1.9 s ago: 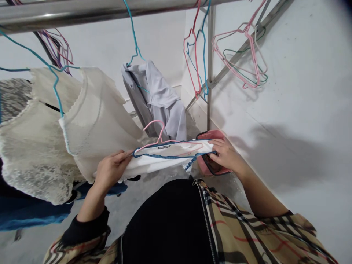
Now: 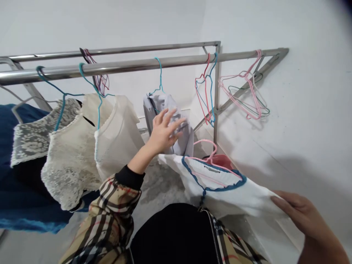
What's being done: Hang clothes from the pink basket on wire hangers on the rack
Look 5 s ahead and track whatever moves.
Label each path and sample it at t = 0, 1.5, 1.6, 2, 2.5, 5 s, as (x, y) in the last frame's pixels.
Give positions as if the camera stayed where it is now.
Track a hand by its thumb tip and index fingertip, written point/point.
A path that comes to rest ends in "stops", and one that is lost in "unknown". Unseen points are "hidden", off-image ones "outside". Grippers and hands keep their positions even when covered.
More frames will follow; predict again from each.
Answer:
white top with blue trim: (220, 192) (176, 123) (174, 123) (163, 128) stops
light pink wire hanger: (210, 161) (163, 84) stops
grey shirt: (168, 121) (141, 146) (141, 146) (137, 132) stops
teal wire hanger: (161, 88) (125, 93) (126, 94) stops
red and black patterned top: hidden hidden hidden hidden (220, 172) (186, 177)
left hand: (181, 133)/(184, 119) (128, 133)/(138, 135) (128, 136)/(140, 138) (163, 166)/(171, 171) (198, 189)/(205, 196) (187, 176)/(191, 172)
right hand: (271, 198)/(262, 197) (185, 126)/(182, 128) (182, 130)/(178, 129) (196, 164)/(194, 156) (221, 192)/(220, 191) (202, 160)/(202, 167)

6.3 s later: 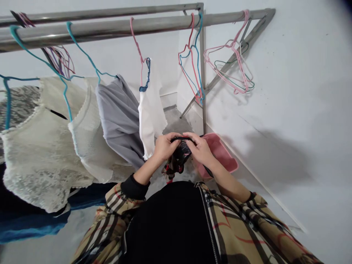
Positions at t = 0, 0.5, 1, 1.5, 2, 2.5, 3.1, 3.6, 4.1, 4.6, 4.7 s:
red and black patterned top: (178, 155) (185, 156) (193, 151) (195, 155) (197, 155) (196, 151) (201, 157) (196, 158) (192, 157) (192, 159) (193, 159)
left hand: (179, 140)/(183, 137) (169, 147)/(172, 145) (164, 145)/(169, 142) (177, 152)/(179, 152) (171, 151)/(172, 149) (174, 162)/(180, 163) (187, 173)/(179, 176) (178, 164)/(178, 163) (175, 160)/(167, 165) stops
right hand: (186, 141)/(181, 135) (199, 133)/(195, 132) (224, 124)/(221, 126) (229, 120)/(223, 120) (233, 123)/(231, 119) (230, 123)/(229, 119) (231, 125)/(229, 121) (231, 128)/(231, 124) (230, 128)/(229, 125) (227, 132)/(227, 128) (227, 132)/(226, 128)

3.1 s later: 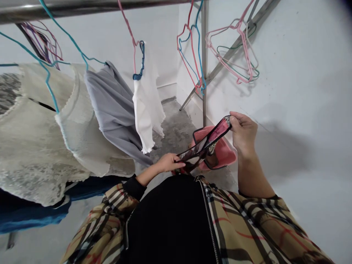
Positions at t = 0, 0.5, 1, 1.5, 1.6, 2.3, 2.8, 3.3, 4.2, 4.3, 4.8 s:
red and black patterned top: (199, 150) (195, 151) (191, 149) (191, 152) (191, 152) (189, 156) (180, 152) (184, 149) (184, 151) (184, 151) (183, 147)
left hand: (185, 166)/(177, 168) (176, 158)/(176, 156) (173, 154)/(165, 158) (173, 154)/(169, 156) (172, 153)/(167, 157) (194, 145)/(194, 144) (177, 131)/(175, 137) (162, 131)/(161, 134) (157, 137)/(158, 134) (154, 133)/(155, 130) (156, 133)/(158, 130)
right hand: (231, 117)/(229, 113) (231, 120)/(231, 116) (230, 121)/(230, 117) (227, 124)/(227, 121) (227, 125)/(226, 121) (190, 142)/(184, 138) (196, 147)/(194, 146) (212, 143)/(207, 140) (216, 141)/(214, 136) (218, 141)/(215, 136) (220, 138)/(216, 135)

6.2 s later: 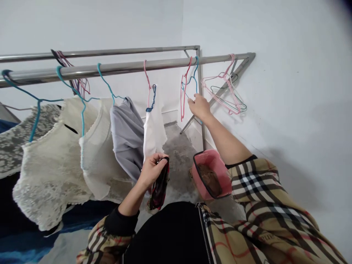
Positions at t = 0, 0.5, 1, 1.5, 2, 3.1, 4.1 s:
red and black patterned top: (159, 183) (172, 178) (167, 169) (170, 171) (181, 175) (181, 171) (186, 170)
coral red wire hanger: (185, 76) (190, 102) (196, 134) (203, 172) (200, 152) (182, 152) (177, 145)
left hand: (169, 159)/(168, 158) (169, 158)/(168, 158) (171, 147)/(168, 149) (177, 153)/(177, 155) (180, 159)/(181, 154) (163, 160)/(164, 156) (157, 155)/(158, 152)

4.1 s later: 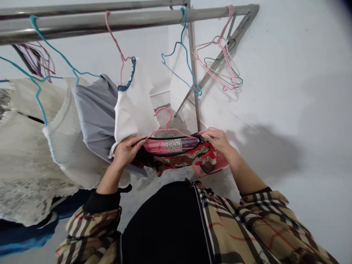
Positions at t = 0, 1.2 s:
red and black patterned top: (177, 154) (198, 144)
coral red wire hanger: (167, 129) (184, 86)
right hand: (203, 135)/(201, 139) (231, 116)/(227, 121)

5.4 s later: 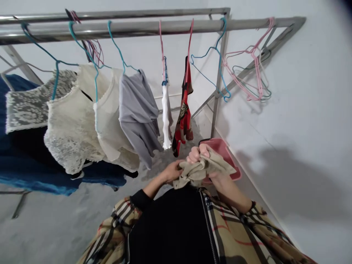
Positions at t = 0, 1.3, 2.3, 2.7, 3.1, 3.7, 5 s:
beige garment: (201, 169) (166, 175) (191, 164) (182, 162) (175, 157) (188, 164) (190, 162)
blue wire hanger: (215, 48) (245, 41) (205, 140) (230, 147) (226, 162) (210, 153) (192, 145)
left hand: (189, 170)/(188, 164) (164, 157)/(163, 160) (190, 155)/(187, 159) (177, 144)/(179, 148) (173, 141)/(175, 144) (182, 161)/(185, 156) (170, 159)/(170, 154)
right hand: (203, 157)/(199, 161) (226, 100)/(220, 99) (201, 151)/(201, 154) (228, 156)/(218, 152) (223, 169)/(215, 170) (203, 156)/(201, 163) (218, 155)/(216, 152)

